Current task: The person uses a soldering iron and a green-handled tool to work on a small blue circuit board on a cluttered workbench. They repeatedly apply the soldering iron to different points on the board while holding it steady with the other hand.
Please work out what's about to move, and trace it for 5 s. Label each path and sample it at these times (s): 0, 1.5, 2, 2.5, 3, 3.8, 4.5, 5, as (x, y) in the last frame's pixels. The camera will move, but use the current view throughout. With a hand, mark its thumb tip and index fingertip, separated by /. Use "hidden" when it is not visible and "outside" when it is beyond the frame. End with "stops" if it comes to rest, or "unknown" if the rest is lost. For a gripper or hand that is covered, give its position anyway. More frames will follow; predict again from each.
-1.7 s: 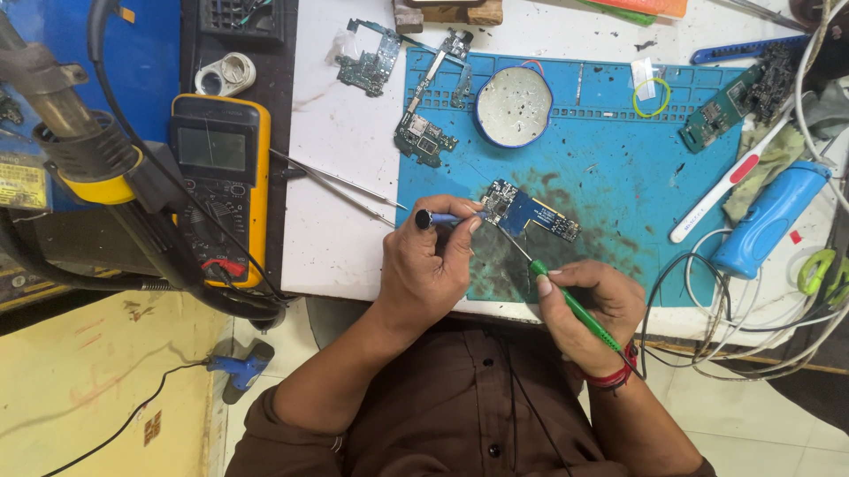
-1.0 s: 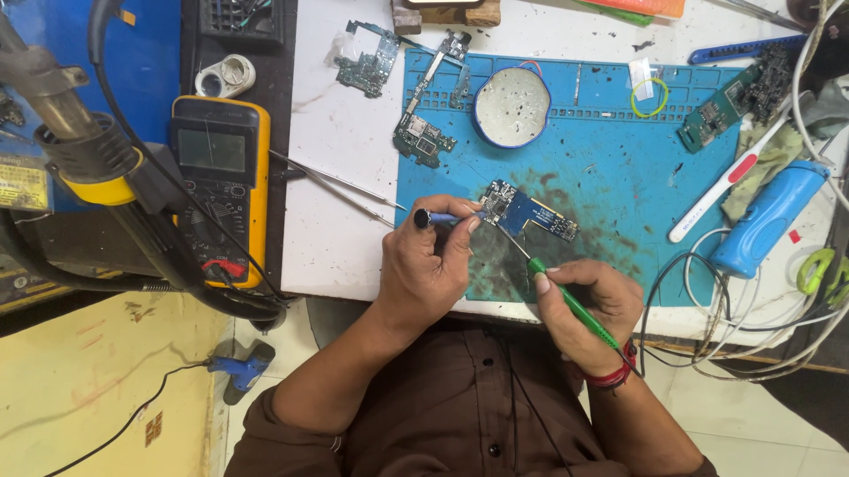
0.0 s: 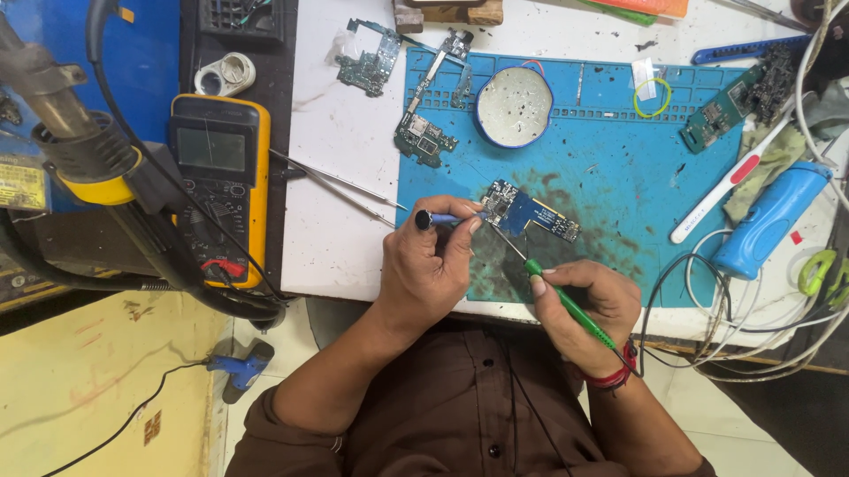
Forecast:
left hand: (473, 218)/(459, 185) (472, 217)/(462, 208) (474, 217)/(463, 207) (472, 218)/(462, 208) (472, 217)/(461, 189) (473, 218)/(464, 206) stops

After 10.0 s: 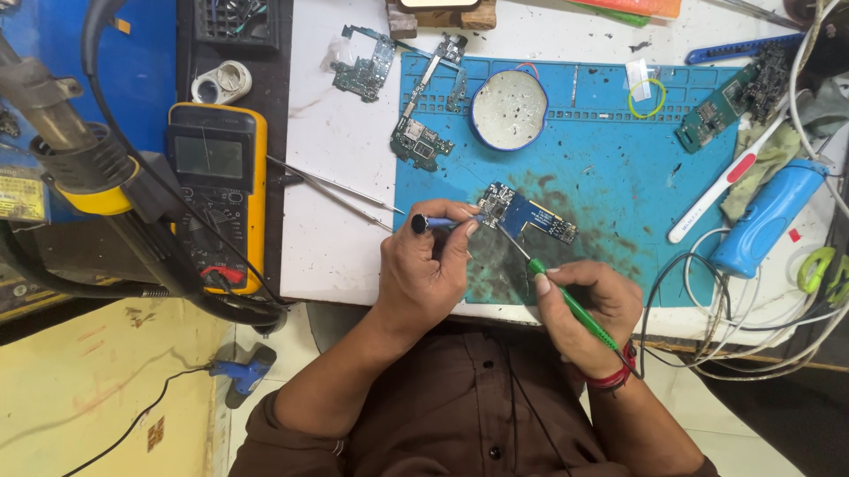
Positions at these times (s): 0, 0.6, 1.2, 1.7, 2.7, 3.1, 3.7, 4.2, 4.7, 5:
green-handled soldering iron: (568, 298) (565, 300) (566, 298) (572, 297) (572, 297) (572, 297) (581, 286) stops
right hand: (545, 281)/(552, 278) (543, 281)/(550, 279) (545, 279)/(550, 276) (551, 279)/(559, 275) (550, 278)/(558, 275) (552, 279)/(559, 275) (561, 271)/(570, 265) stops

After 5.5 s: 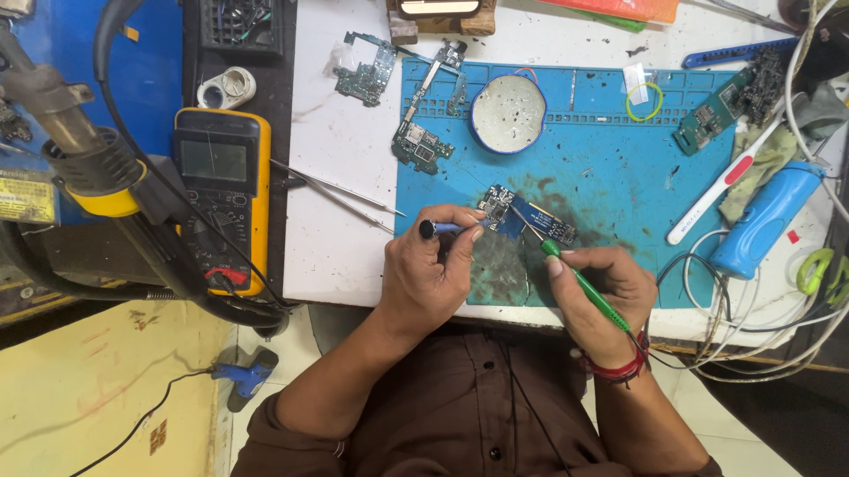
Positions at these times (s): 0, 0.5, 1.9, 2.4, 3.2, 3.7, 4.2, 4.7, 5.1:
small blue circuit board: (523, 215) (523, 215) (523, 215) (523, 215) (523, 215) (523, 215) (523, 215) (522, 233) (506, 240)
green-handled soldering iron: (580, 280) (580, 280) (582, 277) (580, 275) (580, 276) (578, 276) (584, 269) (571, 265) (550, 272)
right hand: (559, 263)/(566, 258) (559, 262)/(567, 256) (559, 258)/(567, 250) (558, 259)/(567, 250) (556, 260)/(564, 249) (556, 260)/(564, 248) (563, 254)/(569, 240) (535, 260)/(557, 232) (511, 259)/(540, 246)

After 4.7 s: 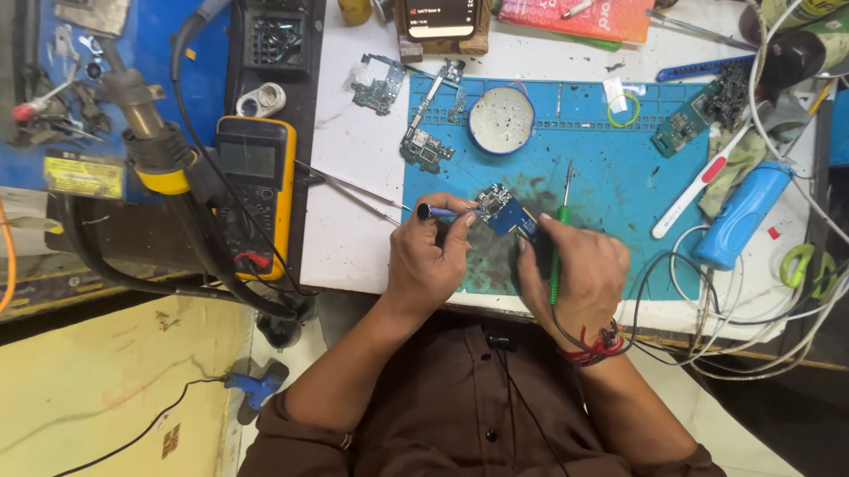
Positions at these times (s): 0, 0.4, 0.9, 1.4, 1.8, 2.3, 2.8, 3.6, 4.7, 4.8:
small blue circuit board: (511, 217) (497, 226) (492, 231) (491, 231) stops
green-handled soldering iron: (558, 248) (540, 255) (557, 257) (530, 280) (552, 259) (565, 268) stops
right hand: (526, 245)/(544, 217) (505, 245)/(529, 231) (540, 251)/(537, 231) (513, 274)/(509, 254) (544, 260)/(552, 224) (541, 251)/(548, 245) stops

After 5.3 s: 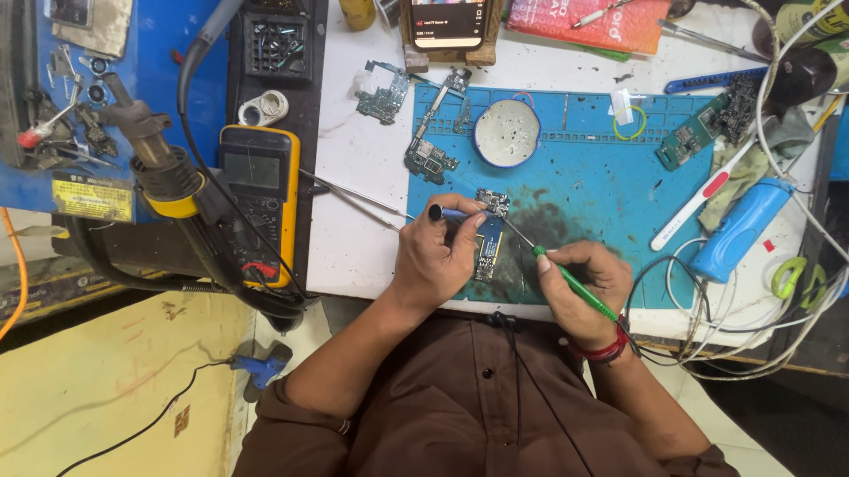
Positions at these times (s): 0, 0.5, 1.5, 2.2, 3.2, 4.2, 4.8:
left hand: (478, 215)/(468, 204) (478, 215)/(450, 174) (478, 214)/(468, 198) stops

